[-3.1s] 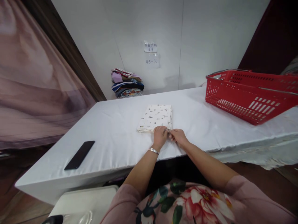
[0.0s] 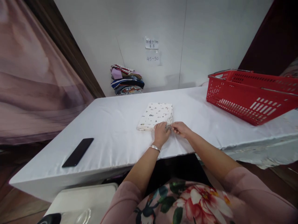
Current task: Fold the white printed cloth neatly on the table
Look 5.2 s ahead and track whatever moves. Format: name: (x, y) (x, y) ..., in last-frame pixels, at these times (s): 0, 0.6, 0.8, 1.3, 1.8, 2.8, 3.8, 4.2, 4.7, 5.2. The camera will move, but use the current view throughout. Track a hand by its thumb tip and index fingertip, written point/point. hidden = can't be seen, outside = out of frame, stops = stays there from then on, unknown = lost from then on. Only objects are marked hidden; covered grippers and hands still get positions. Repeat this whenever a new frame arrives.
left hand: (169, 128)/(169, 125) (165, 125)/(168, 124) (165, 126)/(169, 124) (165, 126)/(167, 124) (168, 130)/(168, 126) (165, 128)/(169, 124) (163, 134)/(166, 128) (142, 133)/(144, 127) (138, 129)/(140, 127) (139, 128)/(139, 125)
right hand: (170, 126)/(173, 127) (167, 130)/(171, 131) (169, 129)/(172, 131) (170, 128)/(172, 130) (170, 127)/(172, 129) (169, 130)/(171, 130) (171, 127)/(174, 122) (171, 128)/(174, 122) (167, 131)/(169, 121) (168, 129)/(172, 120)

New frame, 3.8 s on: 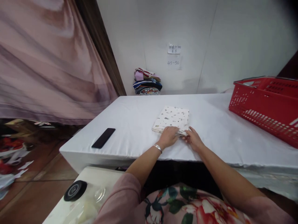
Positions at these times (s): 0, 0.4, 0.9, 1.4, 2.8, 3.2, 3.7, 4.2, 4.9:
left hand: (176, 136)/(179, 130) (156, 131)/(158, 126) (152, 127)/(155, 125) (154, 126)/(154, 123) (164, 126)/(162, 121) (164, 127)/(162, 121) (166, 121)/(163, 117) stops
right hand: (185, 130)/(189, 126) (185, 131)/(188, 126) (180, 134)/(183, 124) (182, 131)/(187, 124) (182, 137)/(179, 134) (172, 121)/(174, 115) (174, 123)/(178, 118) (176, 117)/(180, 113) (177, 117)/(179, 114)

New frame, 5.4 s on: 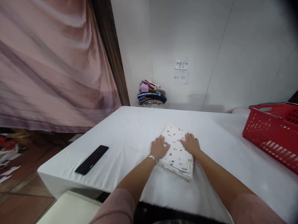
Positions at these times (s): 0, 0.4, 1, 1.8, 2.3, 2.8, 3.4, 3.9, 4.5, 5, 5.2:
white printed cloth: (176, 149) (177, 151) (177, 151) (179, 156) (185, 167) (185, 167) (181, 122) (180, 155) stops
left hand: (169, 145)/(165, 138) (169, 145)/(165, 138) (169, 145)/(165, 137) (166, 142)/(163, 137) (166, 150)/(162, 151) (166, 151)/(164, 148) (162, 134)/(165, 131) (162, 174)/(168, 169) (172, 148)/(167, 139) (174, 144)/(167, 136) (173, 142)/(166, 135)
right hand: (181, 140)/(185, 135) (173, 134)/(176, 128) (169, 134)/(170, 130) (192, 142)/(195, 143) (199, 149)/(196, 139) (193, 144)/(186, 141) (208, 132)/(204, 132) (208, 172)/(199, 167) (187, 150)/(186, 142) (185, 152)/(186, 144) (186, 153)/(186, 145)

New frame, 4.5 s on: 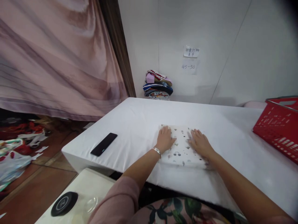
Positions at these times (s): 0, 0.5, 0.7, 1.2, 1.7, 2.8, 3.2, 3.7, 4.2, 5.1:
white printed cloth: (181, 145) (182, 145) (182, 147) (182, 147) (179, 147) (180, 146) (187, 145) (194, 145) stops
left hand: (176, 139)/(171, 131) (178, 135)/(171, 127) (177, 133)/(170, 127) (176, 134)/(170, 127) (176, 133)/(170, 127) (165, 134)/(158, 132) (174, 143)/(168, 136) (169, 138)/(165, 135) (170, 131)/(168, 133) (172, 134)/(169, 134)
right hand: (190, 141)/(190, 134) (188, 143)/(189, 136) (189, 144)/(189, 137) (188, 134)/(191, 128) (182, 136)/(184, 130) (202, 145)/(205, 135) (203, 137)/(203, 128) (188, 151)/(187, 144) (182, 167)/(180, 157) (183, 162)/(183, 159)

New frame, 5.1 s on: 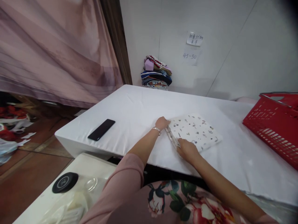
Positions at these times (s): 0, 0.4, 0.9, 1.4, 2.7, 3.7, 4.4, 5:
left hand: (170, 122)/(167, 123) (170, 121)/(167, 122) (166, 133)/(165, 129) (172, 136)/(169, 132) (172, 138)/(174, 139) (171, 132)/(171, 136) (168, 128)/(166, 127) (168, 127)/(162, 121)
right hand: (180, 147)/(179, 144) (181, 148)/(179, 146) (177, 141)/(178, 140) (179, 140)/(179, 141) (179, 145)/(177, 140) (179, 147)/(177, 140) (178, 149)/(176, 144) (178, 153)/(175, 144)

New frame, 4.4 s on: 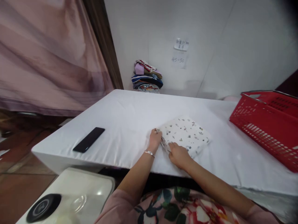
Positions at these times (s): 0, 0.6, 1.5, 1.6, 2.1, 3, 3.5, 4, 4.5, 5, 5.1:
white printed cloth: (183, 136) (183, 136) (182, 140) (183, 142) (180, 141) (182, 141) (194, 137) stops
left hand: (161, 132)/(159, 130) (161, 130)/(155, 125) (169, 135)/(168, 128) unknown
right hand: (172, 152)/(170, 148) (172, 157)/(169, 147) (180, 130)/(180, 123) (182, 129)/(183, 124) (186, 125)/(188, 121) (195, 127)/(200, 126) (185, 120)/(185, 118) (178, 124)/(181, 125) (181, 126)/(181, 126) stops

